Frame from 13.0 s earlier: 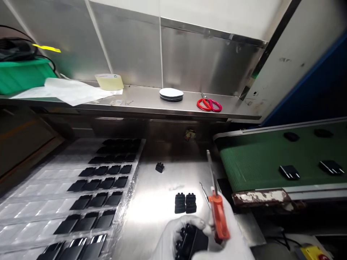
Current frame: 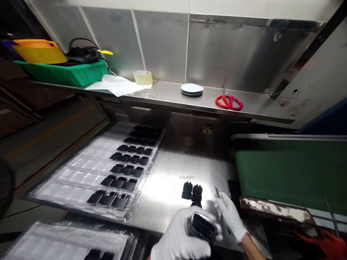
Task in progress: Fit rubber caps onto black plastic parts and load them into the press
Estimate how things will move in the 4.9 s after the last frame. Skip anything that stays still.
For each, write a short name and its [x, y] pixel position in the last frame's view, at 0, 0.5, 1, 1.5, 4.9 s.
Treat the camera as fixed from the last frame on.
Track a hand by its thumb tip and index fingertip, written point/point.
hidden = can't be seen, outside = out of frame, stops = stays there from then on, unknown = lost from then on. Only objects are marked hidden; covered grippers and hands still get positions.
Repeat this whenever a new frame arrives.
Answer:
slim utility knife: [220, 198] [220, 244] [210, 241] [205, 232] [219, 191]
black plastic part: [203, 227] [212, 230] [203, 232] [200, 228] hidden
left hand: outside/[214, 225] outside/[227, 236] outside/[217, 239] [216, 249]/[211, 232] unknown
right hand: [217, 195]/[214, 201] [236, 238]/[229, 227] [229, 239]/[218, 225] [221, 232]/[216, 225] unknown

